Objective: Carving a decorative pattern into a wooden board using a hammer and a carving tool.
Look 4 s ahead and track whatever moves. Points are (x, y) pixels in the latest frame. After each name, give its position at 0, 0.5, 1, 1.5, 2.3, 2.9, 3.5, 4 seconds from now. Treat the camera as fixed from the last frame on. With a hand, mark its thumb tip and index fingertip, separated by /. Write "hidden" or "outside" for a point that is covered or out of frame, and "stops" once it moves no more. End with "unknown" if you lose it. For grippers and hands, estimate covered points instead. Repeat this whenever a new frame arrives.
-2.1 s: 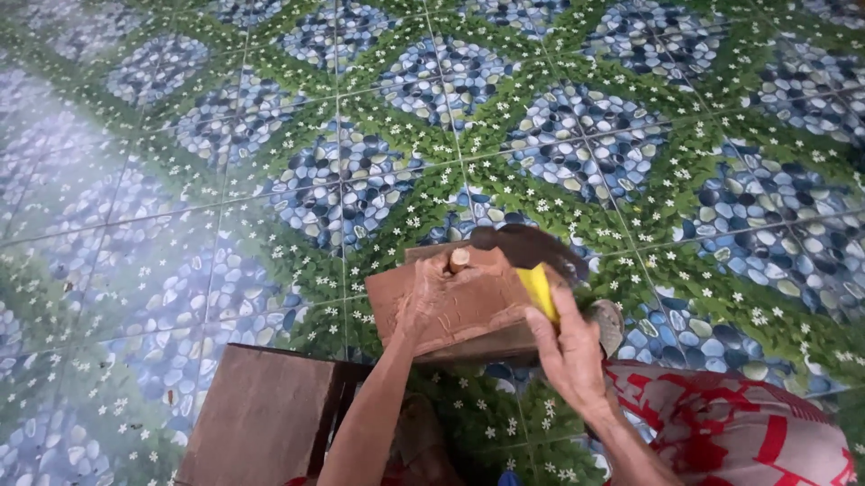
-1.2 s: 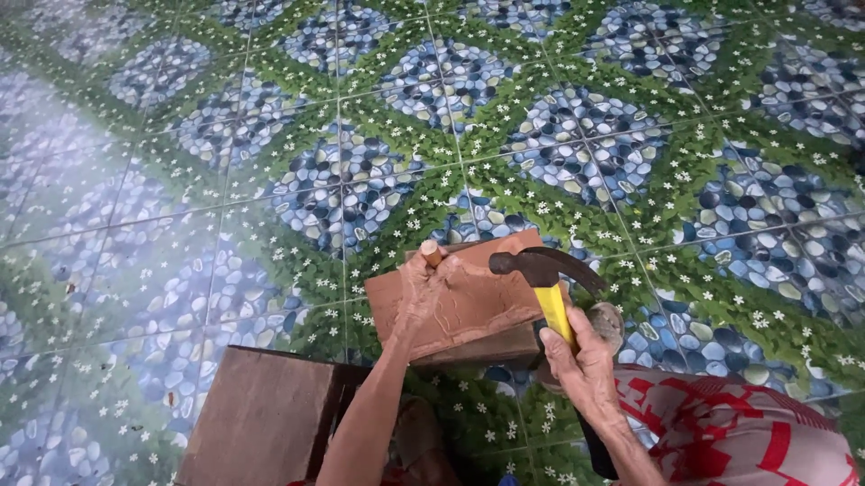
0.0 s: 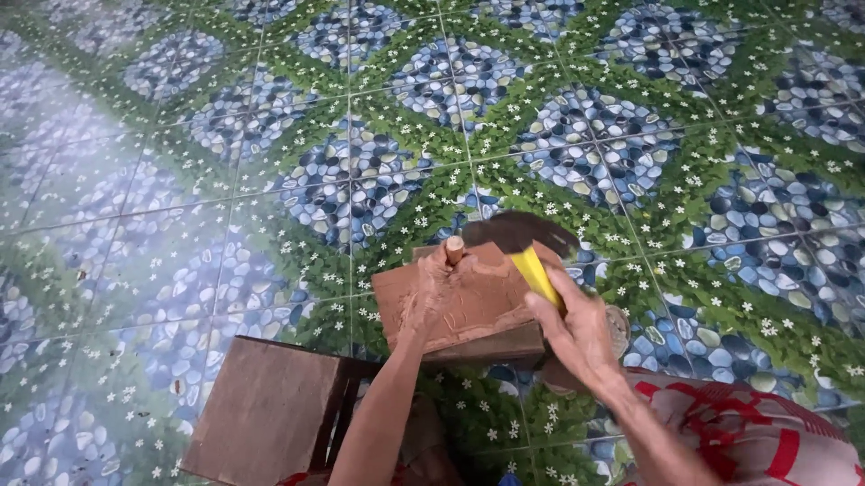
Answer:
claw hammer with yellow and black handle: (549, 294) (534, 264) (545, 250) (531, 231) (531, 256) (518, 256) (528, 261) (568, 226)
wood-handled carving chisel: (450, 259) (444, 258) (447, 260) (452, 257) (448, 260) (447, 259) (440, 267) (416, 289)
left hand: (479, 262)/(463, 256) (467, 264)/(455, 259) (472, 258)/(460, 257) (468, 262)/(463, 254) (469, 263)/(454, 254) (466, 266)/(451, 264) (467, 263)/(457, 270) (419, 282)/(418, 280)
right hand: (528, 296)/(532, 277) (512, 259)/(498, 241) (508, 246)/(508, 240) (511, 238)/(501, 205) (512, 259)/(499, 240) (495, 253)/(480, 223) (493, 253)/(473, 222) (546, 230)/(542, 182)

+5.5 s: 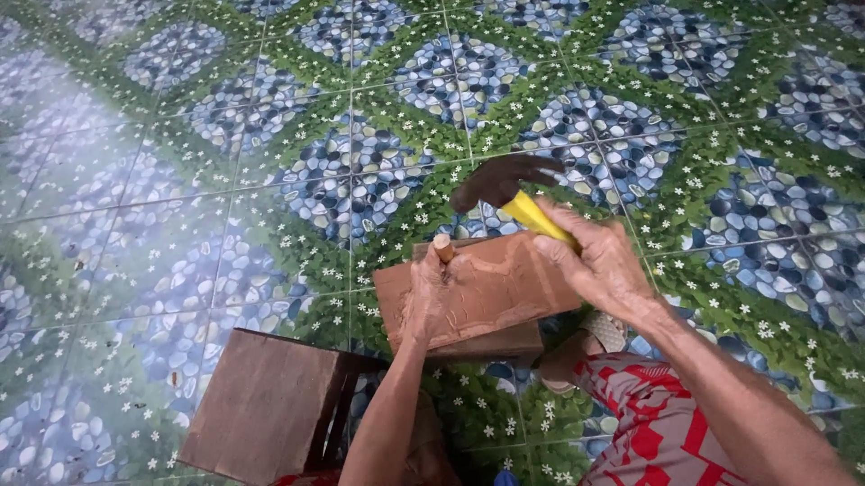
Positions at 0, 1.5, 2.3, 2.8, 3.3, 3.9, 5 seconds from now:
claw hammer with yellow and black handle: (562, 240) (520, 276) (504, 291) (549, 259) (667, 244) (634, 292) (600, 375)
wood-handled carving chisel: (445, 257) (431, 283) (421, 301) (444, 274) (523, 281) (511, 284) (506, 295)
left hand: (467, 262)/(451, 259) (458, 272)/(446, 286) (445, 293)/(445, 298) (463, 277)/(457, 271) (533, 298)/(529, 268) (537, 302)/(528, 279) (533, 304)/(512, 284)
right hand: (540, 243)/(531, 205) (469, 265)/(450, 242) (466, 297)/(456, 287) (515, 261)/(495, 222) (645, 233)/(657, 170) (622, 287)/(628, 239) (585, 382)/(611, 348)

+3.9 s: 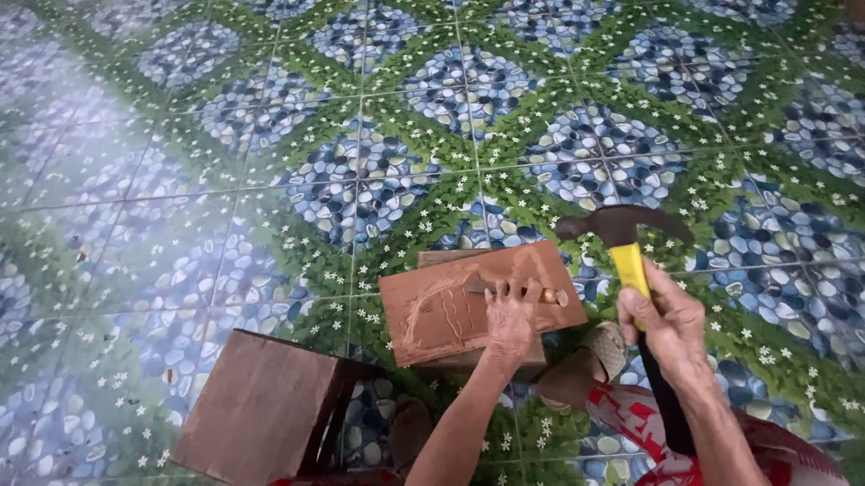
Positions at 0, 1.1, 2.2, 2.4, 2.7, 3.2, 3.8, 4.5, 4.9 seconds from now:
claw hammer with yellow and black handle: (641, 304) (603, 385) (605, 390) (597, 398) (596, 402) (594, 405) (576, 403) (582, 410) (588, 421)
wood-handled carving chisel: (516, 292) (511, 301) (510, 308) (513, 318) (512, 319) (504, 315) stops
left hand: (541, 310)/(534, 287) (538, 312)/(517, 291) (520, 316)/(516, 301) (524, 328)/(522, 305) (523, 330)/(519, 307) (516, 324)/(513, 308) (511, 314)/(507, 302) stops
right hand: (629, 298)/(637, 251) (588, 392)/(615, 359) (591, 399)/(615, 360) (588, 407)/(603, 370) (585, 411)/(600, 371) (583, 415)/(600, 376) (563, 417)/(580, 386) (567, 427)/(585, 396) (568, 427)/(591, 399)

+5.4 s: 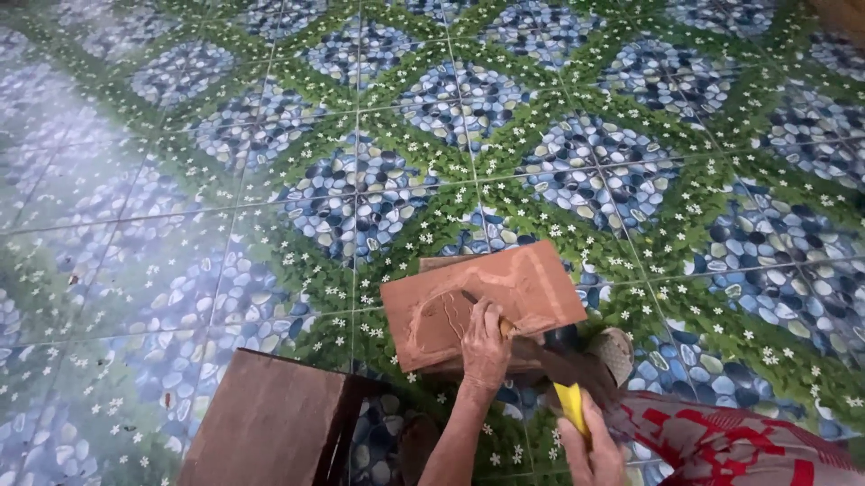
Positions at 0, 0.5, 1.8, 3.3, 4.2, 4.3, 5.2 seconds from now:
claw hammer with yellow and black handle: (573, 412) (591, 410) (595, 409) (592, 361) (626, 368) stops
wood-handled carving chisel: (492, 316) (489, 314) (445, 266) (497, 324) (460, 347) (483, 325) (508, 300)
carved reddish wooden board: (481, 305) (481, 305) (481, 305) (481, 305) (442, 243) (435, 215) (397, 176)
left hand: (507, 324)/(500, 307) (500, 321)/(493, 305) (461, 271)/(452, 256) (519, 337)/(537, 323) (482, 346)/(476, 296) (494, 326)/(484, 272) (534, 295)/(514, 226)
right hand: (562, 430)/(578, 399) (577, 425)/(594, 385) (587, 422)/(596, 384) (558, 371)/(572, 343) (540, 233)/(540, 247) (545, 218)/(542, 233) (602, 208)/(588, 214)

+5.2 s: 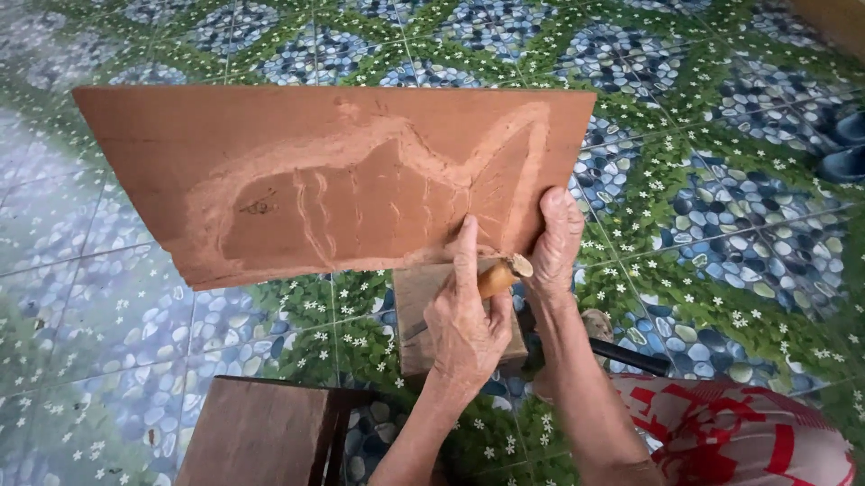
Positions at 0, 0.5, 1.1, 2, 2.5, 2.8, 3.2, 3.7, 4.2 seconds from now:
wood-handled carving chisel: (473, 293) (494, 318) (474, 330) (535, 295) (526, 274) (536, 278) (533, 281) (536, 285) (539, 292)
carved reddish wooden board: (351, 182) (392, 214) (454, 290) stops
left hand: (499, 285)/(470, 220) (510, 317)/(489, 261) (485, 334)/(482, 318) (528, 350)/(547, 324) (475, 326)/(425, 277) (476, 327)/(423, 280) (476, 321)/(419, 281) stops
right hand: (559, 196)/(547, 202) (555, 220)/(544, 227) (541, 277)/(538, 287) (518, 285)/(507, 279) (488, 266)/(482, 265) (492, 271)/(485, 275) (497, 276)/(483, 270) (499, 279)/(495, 277) (495, 283)/(493, 275)

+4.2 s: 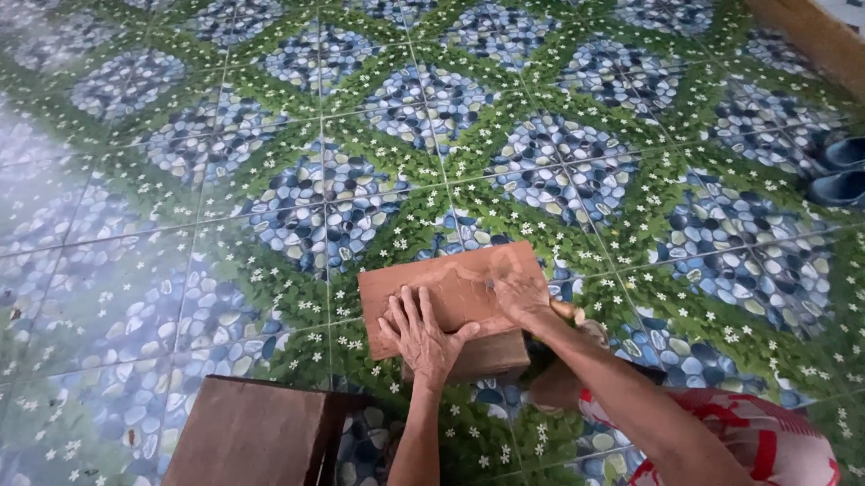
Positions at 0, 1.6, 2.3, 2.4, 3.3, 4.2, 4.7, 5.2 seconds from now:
wood-handled carving chisel: (538, 301) (518, 290) (509, 282) (512, 288) (519, 301) (517, 309) (518, 297) (525, 309)
carved reddish wooden board: (456, 300) (434, 318) stops
left hand: (482, 328)/(423, 287) (484, 325)/(442, 300) stops
right hand: (495, 291)/(493, 282) (499, 267)/(476, 250) (485, 271)/(478, 259) (467, 296)/(470, 286) (475, 301)/(475, 287) (474, 291)/(465, 298) (470, 290)/(477, 297) (477, 305)/(477, 295)

